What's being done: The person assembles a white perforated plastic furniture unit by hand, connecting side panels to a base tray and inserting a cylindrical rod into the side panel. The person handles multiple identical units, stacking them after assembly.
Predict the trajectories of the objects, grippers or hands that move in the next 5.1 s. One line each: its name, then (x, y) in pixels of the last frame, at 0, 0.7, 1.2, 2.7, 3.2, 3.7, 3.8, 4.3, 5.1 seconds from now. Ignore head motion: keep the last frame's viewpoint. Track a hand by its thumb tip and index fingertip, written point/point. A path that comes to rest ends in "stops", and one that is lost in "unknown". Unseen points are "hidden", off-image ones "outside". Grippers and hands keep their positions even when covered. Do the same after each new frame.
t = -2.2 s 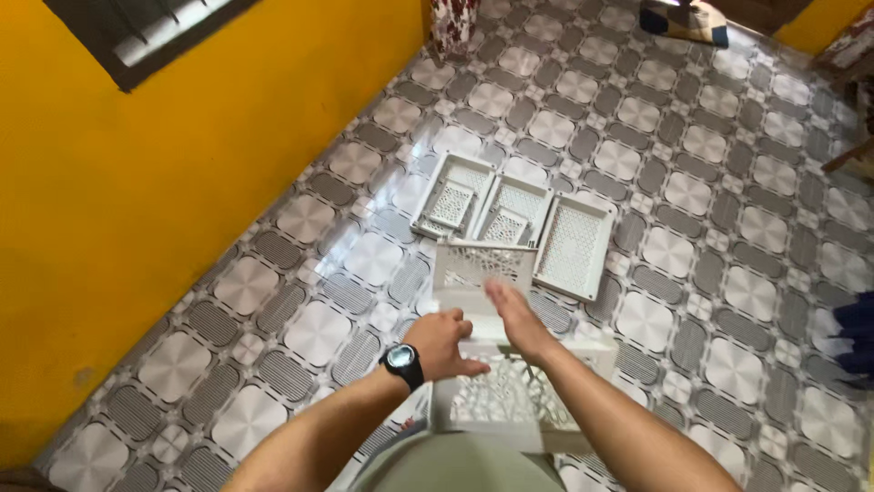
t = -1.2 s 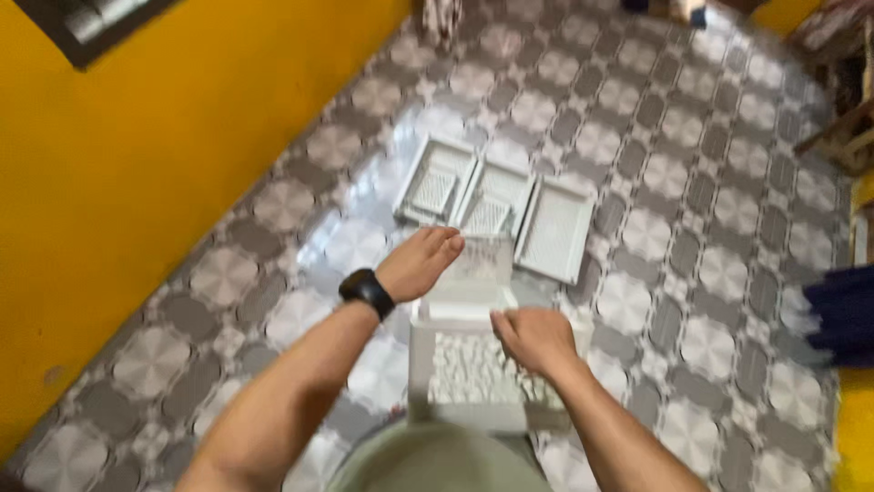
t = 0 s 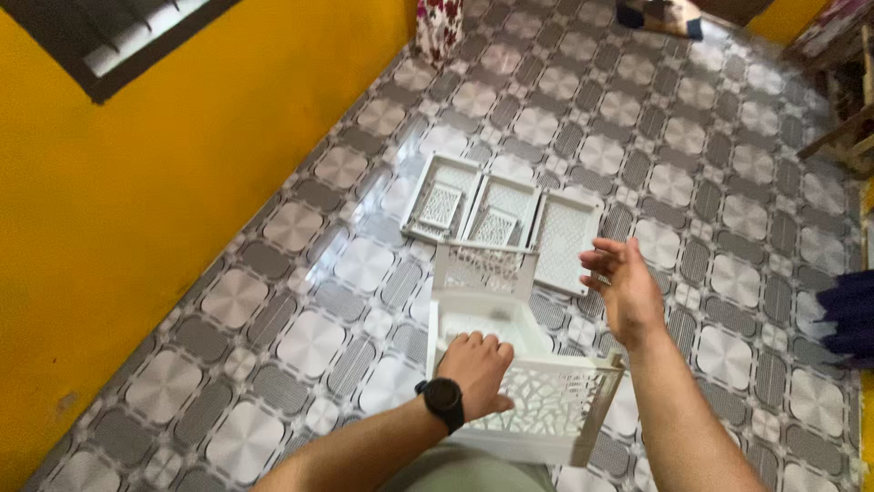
white perforated plastic tray with side panels: (503, 342) (502, 340) (500, 340) (497, 349) (486, 343) (490, 342) (488, 342) (493, 343) (483, 346)
left hand: (507, 410)/(494, 362) (510, 406)/(501, 363) (511, 400)/(499, 362) (486, 378)/(480, 361) (487, 388)/(476, 374) (484, 390)/(483, 376) (486, 392)/(488, 375) (486, 395)/(487, 379) (454, 365)/(439, 326)
right hand: (626, 257)/(588, 259) (590, 261)/(552, 267) (573, 254)/(544, 255) (499, 288)/(477, 298) (520, 243)/(485, 258) (556, 246)/(526, 242) (511, 262)/(506, 242) (542, 268)/(514, 270) (499, 356)/(530, 358)

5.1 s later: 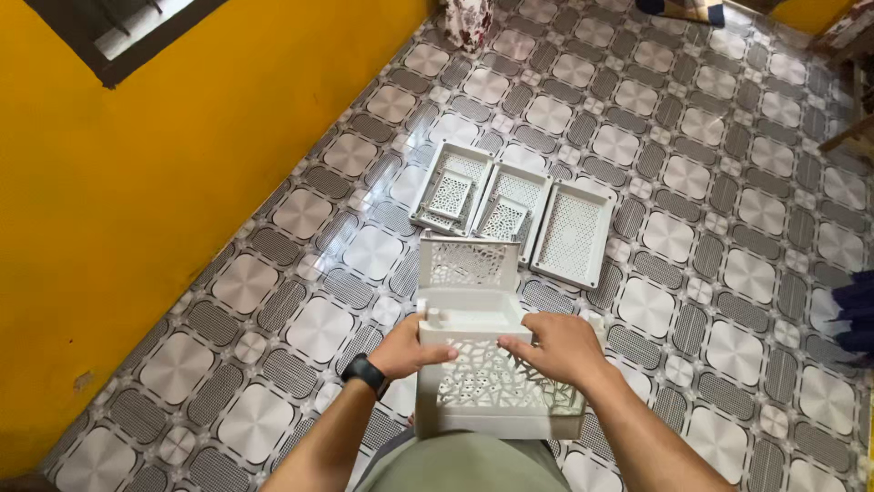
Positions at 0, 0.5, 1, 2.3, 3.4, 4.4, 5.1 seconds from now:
white perforated plastic tray with side panels: (485, 335) (490, 326) (494, 328) (493, 326) (488, 327) (484, 314) (484, 323)
left hand: (455, 353)/(440, 313) (513, 382)/(493, 342) (520, 379)/(501, 343) (519, 385)/(505, 351) (487, 374)/(461, 337) (516, 381)/(508, 334) (495, 347)/(511, 317)
right hand: (501, 345)/(532, 346) (557, 272)/(557, 254) (579, 245)/(555, 242) (554, 253)/(541, 250) (521, 231)/(490, 240) (536, 248)/(499, 264) (567, 228)/(538, 234)

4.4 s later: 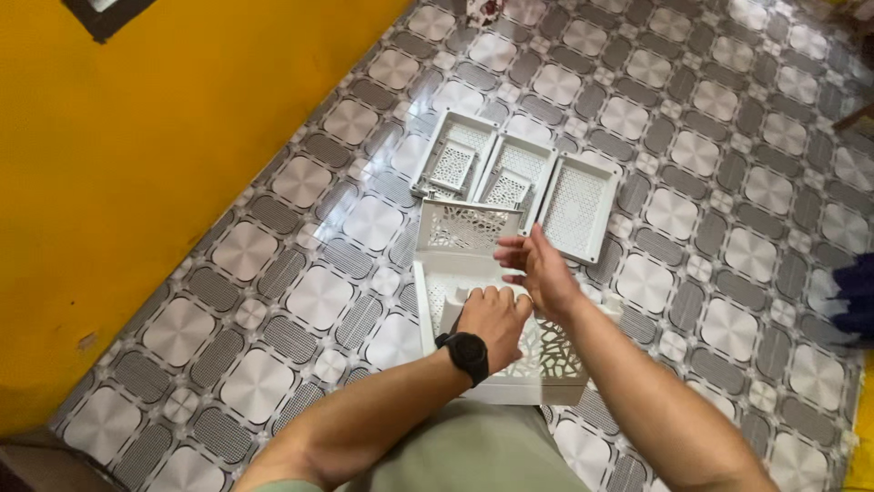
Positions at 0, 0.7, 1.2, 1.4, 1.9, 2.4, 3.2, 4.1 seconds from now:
white perforated plastic tray with side panels: (489, 290) (489, 299) (490, 292) (493, 290) (495, 286) (500, 292) (481, 287) (473, 302)
left hand: (521, 357)/(514, 310) (500, 324)/(517, 294) (507, 320)/(526, 288) (507, 322)/(528, 290) (521, 322)/(538, 292) (513, 332)/(515, 301) (510, 330)/(482, 301) (467, 339)/(480, 297)
right hand: (545, 223)/(506, 239) (578, 202)/(547, 208) (602, 184)/(566, 197) (623, 188)/(583, 194) (568, 215)/(528, 244) (542, 234)/(508, 246) (516, 206)/(475, 230) (527, 276)/(534, 298)

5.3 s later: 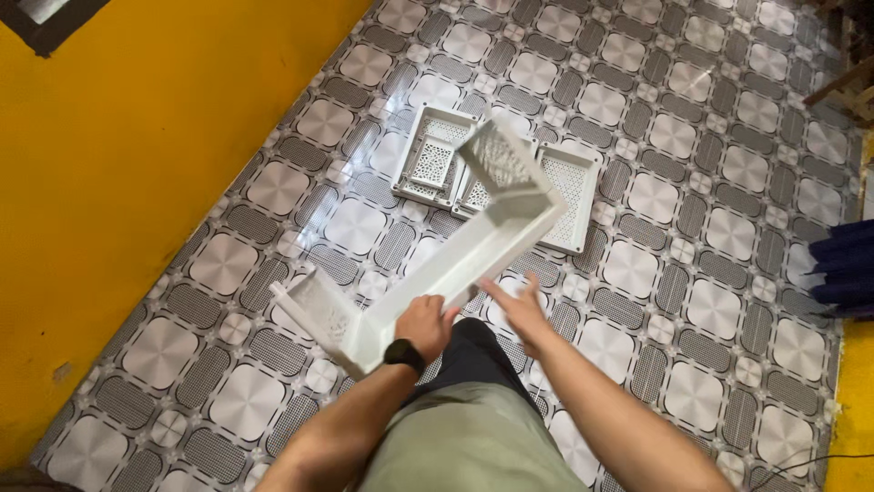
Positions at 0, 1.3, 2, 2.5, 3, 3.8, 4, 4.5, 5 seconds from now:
white perforated plastic tray with side panels: (440, 280) (525, 331) (552, 374) (565, 387) (581, 378) (592, 374) (592, 367) (610, 369) (612, 375)
left hand: (456, 310)/(442, 304) (405, 276)/(398, 271) (422, 316)/(420, 314) (417, 309)/(415, 299) (429, 305)/(424, 295) (440, 316)/(438, 305) (440, 305)/(436, 300) (440, 309)/(438, 303) (440, 331)/(426, 313)
right hand: (486, 283)/(520, 274) (571, 277)/(560, 271) (501, 238)/(506, 252) (503, 231)/(532, 222) (494, 236)/(540, 221) (498, 249)/(521, 248) (489, 257)/(526, 226) (527, 199)/(550, 205) (528, 193)/(545, 215)

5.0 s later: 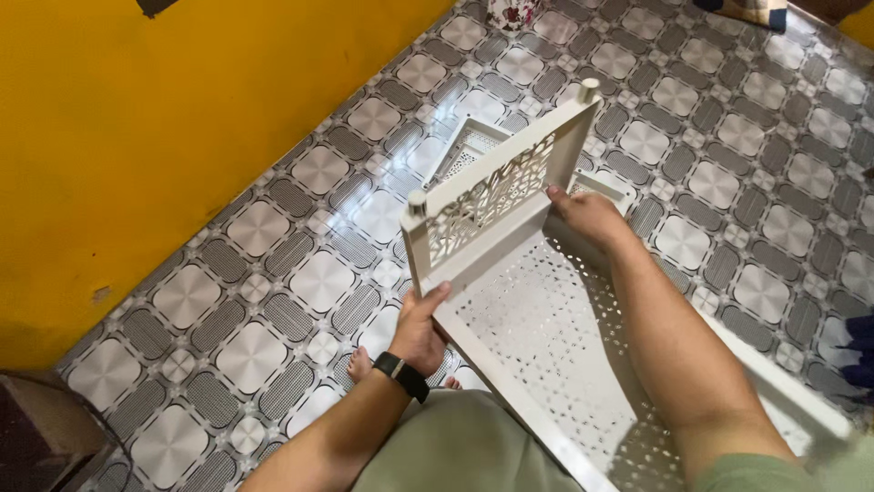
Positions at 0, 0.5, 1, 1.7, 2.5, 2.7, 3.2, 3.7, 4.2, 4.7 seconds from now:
white perforated plastic tray with side panels: (594, 362) (602, 355) (592, 358) (580, 353) (585, 341) (586, 348) (584, 348) (589, 349) (592, 348) (600, 342)
left hand: (443, 283)/(434, 272) (447, 291)/(446, 268) (443, 292)/(441, 263) (436, 294)/(435, 269) (443, 300)/(443, 275) (441, 300)/(440, 273) (443, 301)/(443, 274) (443, 301)/(443, 274) (445, 302)/(439, 275) (449, 305)/(447, 271)
right hand: (547, 187)/(561, 214) (497, 273)/(484, 230) (475, 305)/(451, 261) (490, 294)/(464, 251) (525, 243)/(514, 208) (537, 228)/(533, 190) (541, 242)/(536, 194) (535, 234)/(539, 185) (482, 312)/(455, 274) (461, 308)/(443, 278)

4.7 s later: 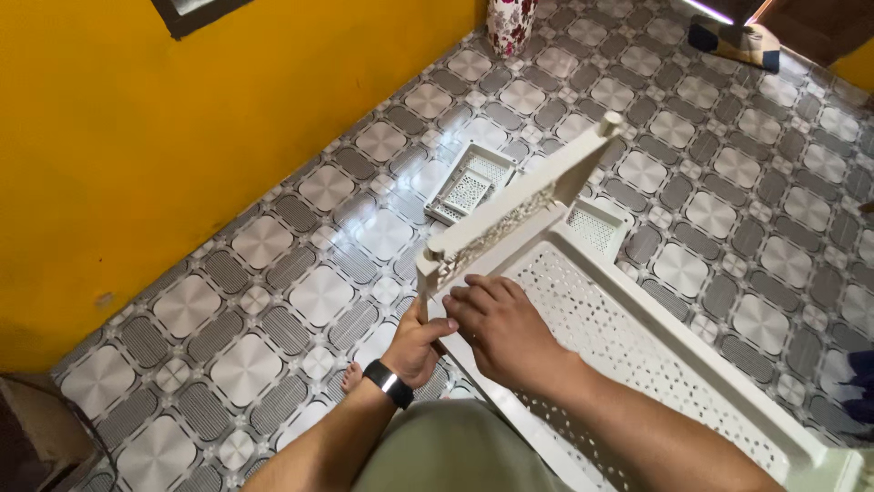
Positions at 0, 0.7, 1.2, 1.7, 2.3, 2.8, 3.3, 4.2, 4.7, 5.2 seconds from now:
right hand: (465, 328)/(448, 298) (491, 306)/(478, 270) (499, 289)/(489, 262) (520, 260)/(521, 232) (539, 245)/(553, 227) (528, 227)/(550, 233) (515, 251)/(551, 230) (481, 286)/(546, 234) (470, 322)/(472, 279) (481, 332)/(457, 288)

